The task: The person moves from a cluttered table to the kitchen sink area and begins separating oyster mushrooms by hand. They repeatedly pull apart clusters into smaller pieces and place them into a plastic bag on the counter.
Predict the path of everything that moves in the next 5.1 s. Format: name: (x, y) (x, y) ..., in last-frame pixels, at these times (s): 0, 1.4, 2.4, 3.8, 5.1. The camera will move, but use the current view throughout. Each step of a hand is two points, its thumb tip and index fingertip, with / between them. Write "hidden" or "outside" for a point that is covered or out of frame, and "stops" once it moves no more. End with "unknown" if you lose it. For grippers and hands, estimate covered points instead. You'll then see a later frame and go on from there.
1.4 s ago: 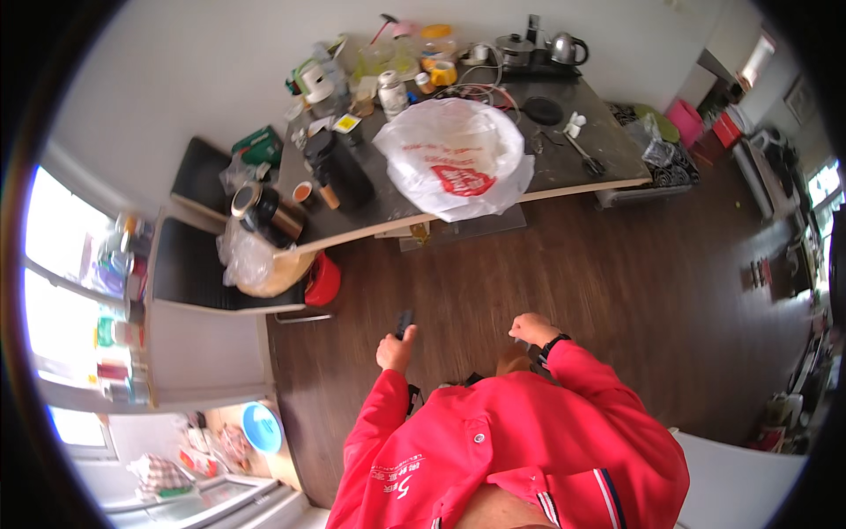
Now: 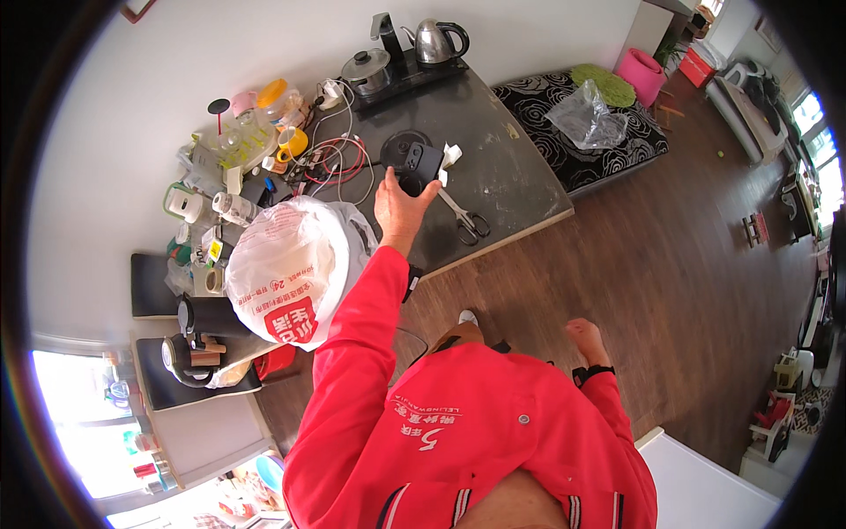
dark smartphone: (419, 168) (392, 160) (399, 158) (399, 158) hidden
crumpled white tissue: (449, 159) (449, 159) (447, 160) (436, 356) outside
left hand: (438, 185)/(389, 168) (415, 162)/(376, 176) (442, 179)/(434, 181) (438, 355)/(431, 354) outside
right hand: (567, 327)/(570, 323) (584, 198)/(579, 194) (584, 227)/(580, 223) (444, 339)/(439, 338) outside

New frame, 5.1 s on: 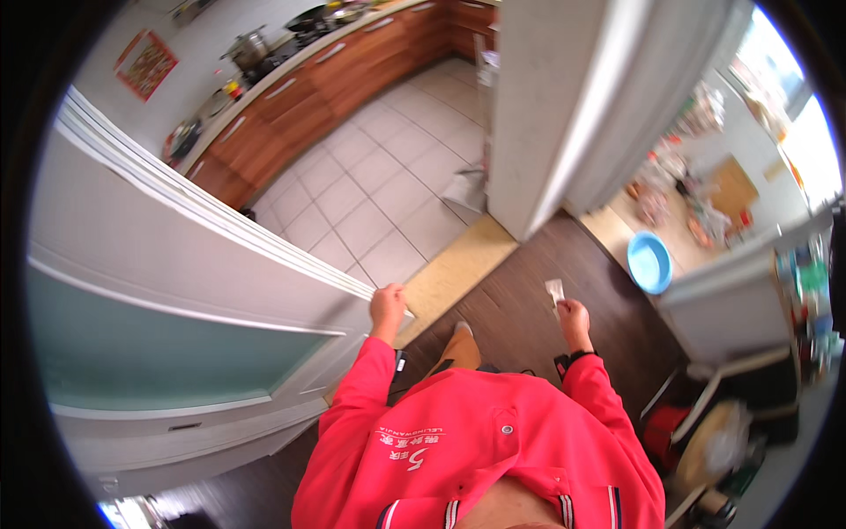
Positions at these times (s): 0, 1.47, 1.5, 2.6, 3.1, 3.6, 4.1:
crumpled white tissue: (555, 292) (534, 30) (540, 30) hidden hidden hidden hidden
left hand: (400, 293)/(401, 289) (333, 114)/(332, 119) (338, 109)/(337, 113) (424, 51)/(423, 54) (415, 55)/(413, 59) (419, 52)/(417, 55) (411, 45)/(404, 48)
right hand: (558, 305)/(559, 304) (527, 48)/(540, 44) (537, 46)/(549, 43) (548, 92)/(550, 98) (545, 72)/(548, 76) (559, 91)/(560, 90) (541, 47)/(545, 48)

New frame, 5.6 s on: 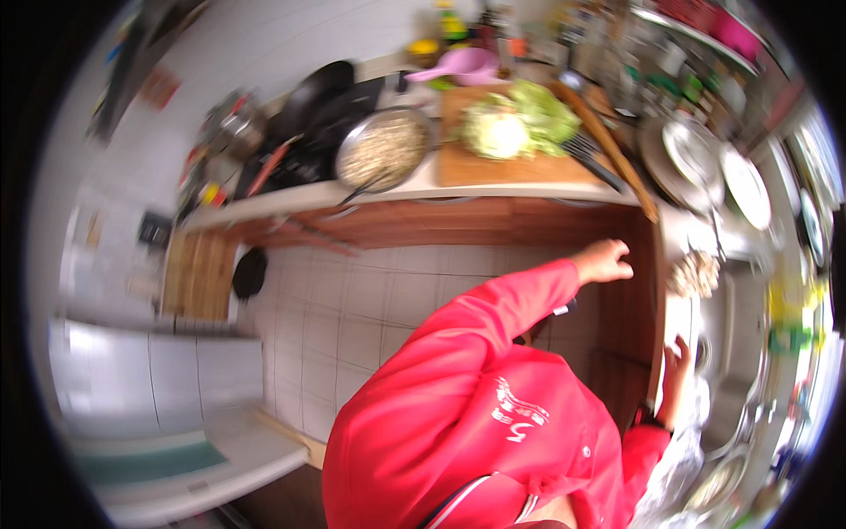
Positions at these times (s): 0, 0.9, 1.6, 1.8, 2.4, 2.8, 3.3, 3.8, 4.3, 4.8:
large oyster mushroom cluster: (694, 274) (683, 277) (692, 283) (699, 284) (703, 290) (701, 295) (683, 286) (713, 285) stops
slender oyster mushroom piece: hidden hidden hidden hidden hidden hidden (726, 326) (749, 346) (753, 367) (748, 360)
left hand: (628, 273)/(624, 252) (687, 273)/(681, 248) (687, 279)/(684, 262) (688, 285)/(686, 263) (694, 301)/(692, 272) (698, 295)/(698, 271) (683, 270)/(680, 252) (723, 331)/(726, 324) (724, 332)/(722, 330) (735, 353)/(727, 357)
right hand: (668, 349)/(677, 337) (685, 293)/(691, 290) (694, 296)/(701, 296) (694, 283)/(711, 286) (703, 293)/(714, 297) (702, 304)/(710, 302) (715, 338)/(715, 335) (731, 357)/(735, 351) (736, 376)/(739, 371) (729, 367)/(729, 363)

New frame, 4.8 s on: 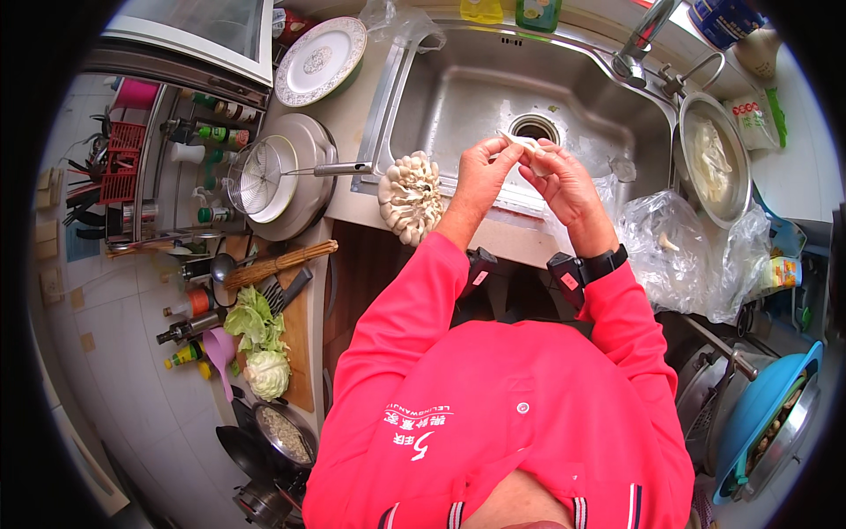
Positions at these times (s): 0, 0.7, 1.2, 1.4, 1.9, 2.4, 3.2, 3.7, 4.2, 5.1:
large oyster mushroom cluster: (410, 196) (410, 196) (410, 196) (410, 196) (410, 196) (415, 217) (424, 213) (418, 204) (415, 201) (408, 210)
slender oyster mushroom piece: (527, 147) (513, 150) (604, 181) (687, 232) (656, 264) stops
left hand: (519, 144)/(525, 152) (501, 146)/(508, 157) (461, 121)/(466, 137) (472, 140)/(473, 142) (389, 204)/(373, 191) (415, 205)/(386, 188) (426, 200)/(398, 188) (421, 201)/(396, 186) (416, 197)/(393, 185) (395, 206)/(372, 198)
right hand: (541, 151)/(538, 141) (528, 150)/(529, 145) (600, 184)/(601, 174) (681, 237)/(690, 230) (528, 209)/(523, 189) (403, 185)/(388, 177) (416, 182)/(409, 177) (432, 186)/(428, 181) (446, 182)/(439, 178) (480, 188)/(483, 179)

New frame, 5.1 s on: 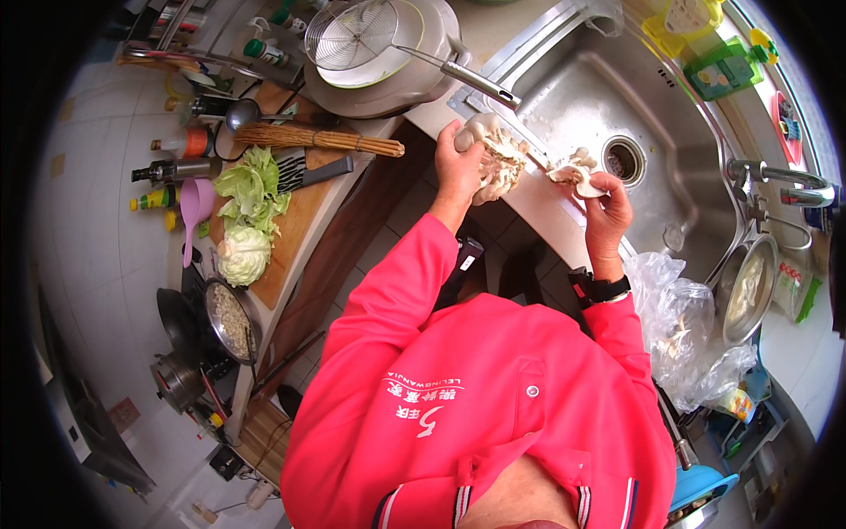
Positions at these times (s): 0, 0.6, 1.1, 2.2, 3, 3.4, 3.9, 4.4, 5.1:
medium oyster mushroom clump: (575, 172) (615, 187) (583, 183) (585, 207) (580, 213) (575, 203) (568, 211) (566, 198) (564, 204)
left hand: (480, 144)/(457, 122) (494, 152)/(472, 118) (595, 188)/(595, 154) (595, 185)/(599, 203) (586, 163)/(609, 200) (584, 149)/(611, 202) (582, 156)/(606, 207) (575, 155)/(595, 197) (574, 155)/(595, 197)
right hand: (581, 185)/(592, 181) (641, 203)/(649, 199) (611, 203)/(606, 190) (625, 202)/(609, 205) (638, 198)/(626, 186) (630, 201)/(627, 183) (621, 202)/(622, 199) (635, 194)/(634, 175) (624, 192)/(620, 179)

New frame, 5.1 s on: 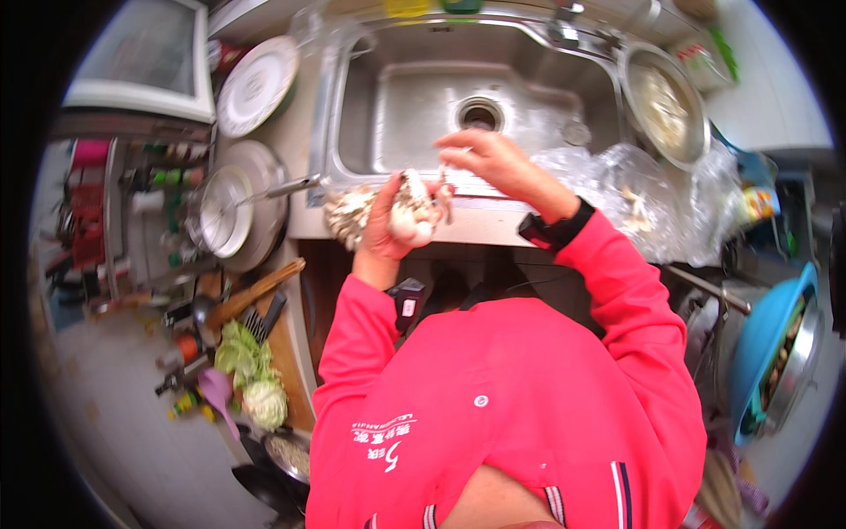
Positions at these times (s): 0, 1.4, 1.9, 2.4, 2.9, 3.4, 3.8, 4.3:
medium oyster mushroom clump: (414, 209) (449, 182) (447, 187) (454, 199) (468, 198) (488, 184) (516, 174) (689, 184)
small oyster mushroom piece: hidden hidden hidden hidden (408, 167) (390, 157) (418, 143) (586, 165)
left hand: (386, 171)/(435, 181) (438, 160)/(452, 156) (441, 164)/(447, 160) (440, 167)/(448, 169) (407, 158)/(414, 159) (382, 150)/(402, 149) (403, 135)/(427, 137) (602, 172)/(594, 180)
right hand: (443, 158)/(440, 149) (461, 153)/(456, 154) (458, 167)/(456, 164) (462, 176)/(455, 174) (485, 174)/(475, 171) (512, 161)/(501, 152) (549, 159)/(535, 145) (714, 212)/(713, 189)

